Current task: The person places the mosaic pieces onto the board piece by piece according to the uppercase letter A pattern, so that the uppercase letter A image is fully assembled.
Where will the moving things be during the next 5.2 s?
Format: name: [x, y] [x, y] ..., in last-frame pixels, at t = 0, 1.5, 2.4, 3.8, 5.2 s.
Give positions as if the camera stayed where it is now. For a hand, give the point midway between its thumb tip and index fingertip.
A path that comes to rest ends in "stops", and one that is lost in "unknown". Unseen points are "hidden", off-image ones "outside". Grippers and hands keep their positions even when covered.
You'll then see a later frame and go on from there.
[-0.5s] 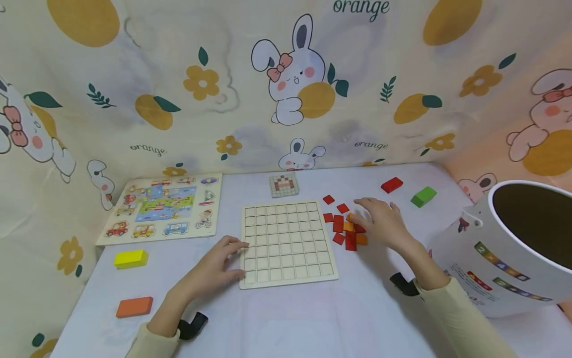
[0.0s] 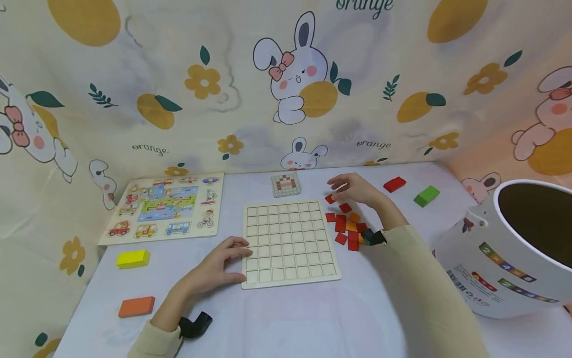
red square mosaic tile: [330, 199] [282, 206] stops
red square mosaic tile: [345, 208] [345, 208] [345, 208] [345, 207] [284, 203]
right hand: [336, 191] [288, 203] [289, 206] [347, 207] [288, 205]

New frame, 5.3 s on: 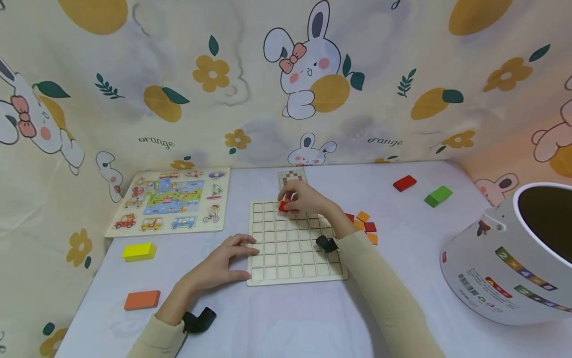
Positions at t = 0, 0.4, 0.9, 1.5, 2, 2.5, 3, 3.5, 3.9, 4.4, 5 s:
red square mosaic tile: [338, 215] [338, 215] [338, 215] [338, 215] [337, 215] [338, 216] [333, 210] [302, 212] stops
right hand: [288, 204] [282, 211] [282, 213] [324, 204] [338, 212] [338, 214] [334, 212] [306, 209] [305, 211] [305, 212] [342, 211]

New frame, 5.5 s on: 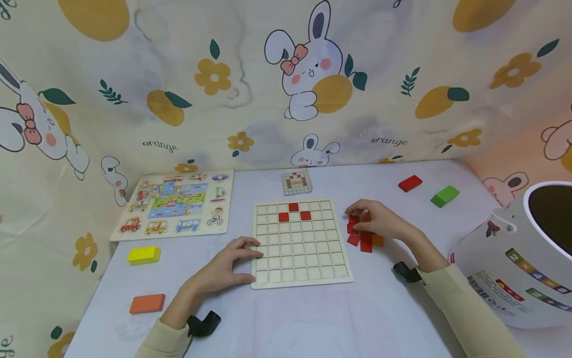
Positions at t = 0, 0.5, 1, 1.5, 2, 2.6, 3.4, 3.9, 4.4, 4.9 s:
red square mosaic tile: [353, 220] [354, 220] [339, 211] [280, 221] [272, 227] stops
red square mosaic tile: [353, 240] [353, 240] [353, 240] [353, 240] [353, 240] [353, 240] [353, 240] [353, 240] [353, 239] [325, 232]
right hand: [355, 220] [354, 223] [339, 215] [283, 222] [274, 227] [277, 227] [347, 226] [353, 236] [353, 241] [328, 233]

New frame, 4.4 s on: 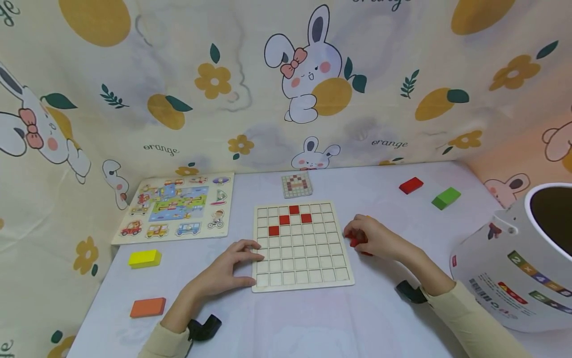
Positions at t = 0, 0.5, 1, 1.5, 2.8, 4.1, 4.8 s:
red square mosaic tile: [354, 242] [326, 235] [275, 238] stops
red square mosaic tile: [351, 233] [351, 233] [351, 233] [351, 233] [351, 233] [333, 235] [272, 252]
right hand: [354, 243] [329, 235] [279, 236] [276, 240] [353, 231] [336, 233] [275, 249]

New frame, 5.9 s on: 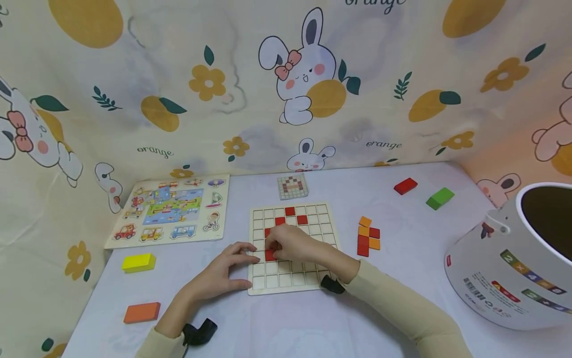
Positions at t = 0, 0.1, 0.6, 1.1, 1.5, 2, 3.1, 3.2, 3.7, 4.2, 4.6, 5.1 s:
red square mosaic tile: [374, 233] [374, 233] [374, 233] [375, 233] [375, 233] [375, 232] [315, 229] stops
right hand: [275, 255] [276, 255] [309, 235] [377, 228] [377, 231] [373, 229] [317, 227] [317, 227] [319, 226] [360, 238] [363, 243] [362, 244]

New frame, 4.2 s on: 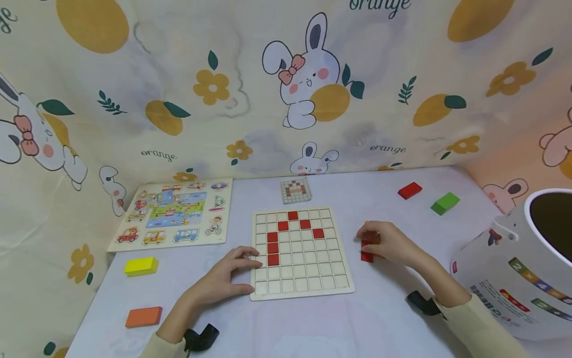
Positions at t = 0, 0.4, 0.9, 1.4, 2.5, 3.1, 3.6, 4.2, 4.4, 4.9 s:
red square mosaic tile: [366, 246] [366, 248] [366, 248] [369, 248] [320, 244] stops
red square mosaic tile: [366, 257] [366, 257] [366, 257] [366, 257] [366, 257] [366, 257] [366, 257] [366, 261] [365, 261] [344, 255]
right hand: [364, 243] [367, 248] [366, 249] [367, 247] [323, 243] [324, 245] [345, 247] [364, 260] [366, 262] [346, 255]

